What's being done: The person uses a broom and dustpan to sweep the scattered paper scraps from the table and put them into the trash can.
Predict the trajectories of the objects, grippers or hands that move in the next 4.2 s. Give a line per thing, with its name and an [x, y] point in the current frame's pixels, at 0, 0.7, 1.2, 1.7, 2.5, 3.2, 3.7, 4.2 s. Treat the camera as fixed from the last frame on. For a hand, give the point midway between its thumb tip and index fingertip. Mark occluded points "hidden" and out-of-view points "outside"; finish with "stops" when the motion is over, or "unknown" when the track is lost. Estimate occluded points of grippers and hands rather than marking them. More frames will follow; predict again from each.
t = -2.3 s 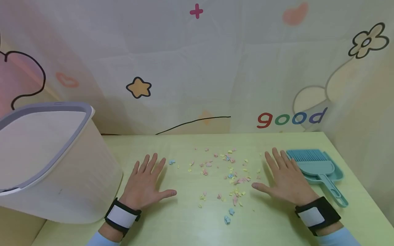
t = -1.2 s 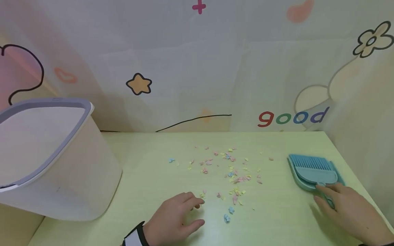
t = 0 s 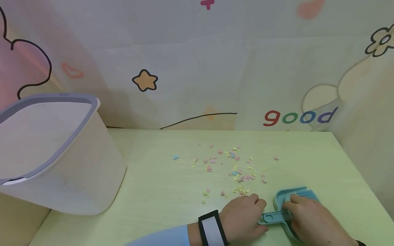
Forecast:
teal plastic dustpan: [297, 209] [294, 208] [275, 199] [229, 193] [159, 210] [186, 210] [185, 210] [195, 209]
small teal hand brush: [302, 204] [299, 201] [295, 190] [277, 187] [213, 210] [240, 185] [220, 190] [242, 181]
left hand: [263, 213] [271, 212] [253, 203] [206, 197] [142, 217] [165, 215] [165, 214] [175, 216]
right hand: [283, 211] [278, 212] [273, 200] [281, 181] [221, 185] [247, 166] [228, 167] [250, 160]

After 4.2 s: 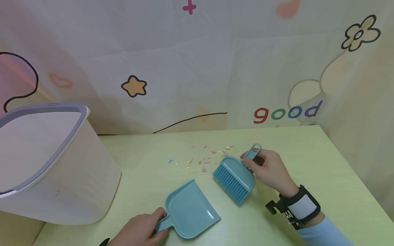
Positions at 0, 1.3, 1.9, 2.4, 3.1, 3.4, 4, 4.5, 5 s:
teal plastic dustpan: [191, 210] [201, 208] [201, 206] [200, 205] stops
small teal hand brush: [235, 178] [235, 191] [239, 181] [221, 191] [227, 178] [226, 180] [225, 183] [225, 184] [225, 178]
colorful paper scraps: [212, 158] [212, 158] [216, 178] [217, 177] [209, 179] [210, 179] [215, 164] stops
left hand: [173, 219] [181, 219] [181, 217] stops
right hand: [243, 157] [234, 183] [240, 172] [225, 189] [228, 175] [227, 178] [228, 177] [228, 181] [226, 175]

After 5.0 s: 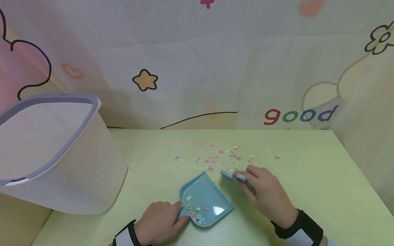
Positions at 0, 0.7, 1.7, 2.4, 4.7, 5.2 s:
small teal hand brush: [233, 178] [225, 192] [230, 197] [240, 189] [270, 191] [270, 192]
colorful paper scraps: [225, 166] [228, 168] [229, 166] [232, 162] stops
right hand: [234, 176] [228, 183] [232, 184] [244, 176] [273, 173] [272, 174]

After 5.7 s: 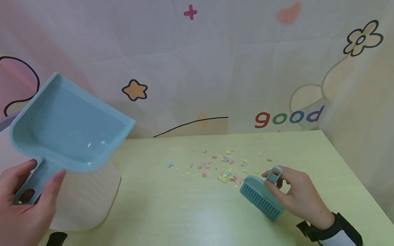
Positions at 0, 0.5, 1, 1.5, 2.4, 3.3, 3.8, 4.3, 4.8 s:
teal plastic dustpan: [69, 126] [151, 164] [191, 196] [202, 208] [207, 208] stops
small teal hand brush: [262, 195] [262, 196] [254, 177] [237, 184] [269, 184] [251, 180] [242, 189] [237, 177] [234, 177]
colorful paper scraps: [223, 169] [223, 169] [223, 169] [223, 169] [228, 175] [223, 176] [223, 177] stops
left hand: [64, 163] [135, 185] [175, 206] [187, 212] [189, 217] [191, 220] [190, 221] [188, 222] [187, 223]
right hand: [263, 176] [262, 177] [256, 174] [245, 187] [267, 175] [252, 174] [243, 178] [239, 170] [235, 173]

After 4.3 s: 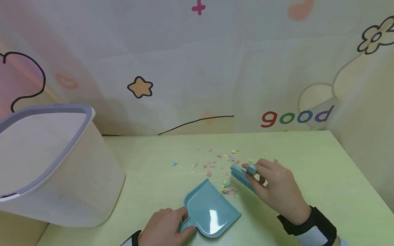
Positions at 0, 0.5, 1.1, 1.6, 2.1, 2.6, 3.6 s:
small teal hand brush: [244, 178] [240, 177] [232, 186] [235, 181] [233, 181] [232, 181] [239, 184]
colorful paper scraps: [227, 178] [228, 179] [226, 178] [224, 163] stops
right hand: [246, 170] [241, 173] [233, 183] [238, 174] [236, 177] [234, 180] [243, 173]

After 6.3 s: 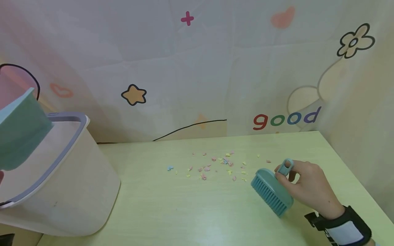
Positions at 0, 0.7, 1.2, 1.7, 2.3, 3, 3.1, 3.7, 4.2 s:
teal plastic dustpan: hidden hidden [88, 140] [161, 179] [178, 208] [194, 216] [197, 215] [208, 207] [211, 206]
small teal hand brush: [273, 190] [272, 190] [271, 190] [260, 189] [217, 182] [241, 181] [245, 181] [265, 160] [251, 169]
right hand: [274, 171] [272, 171] [270, 171] [263, 168] [227, 161] [252, 161] [256, 160] [268, 154] [254, 168]

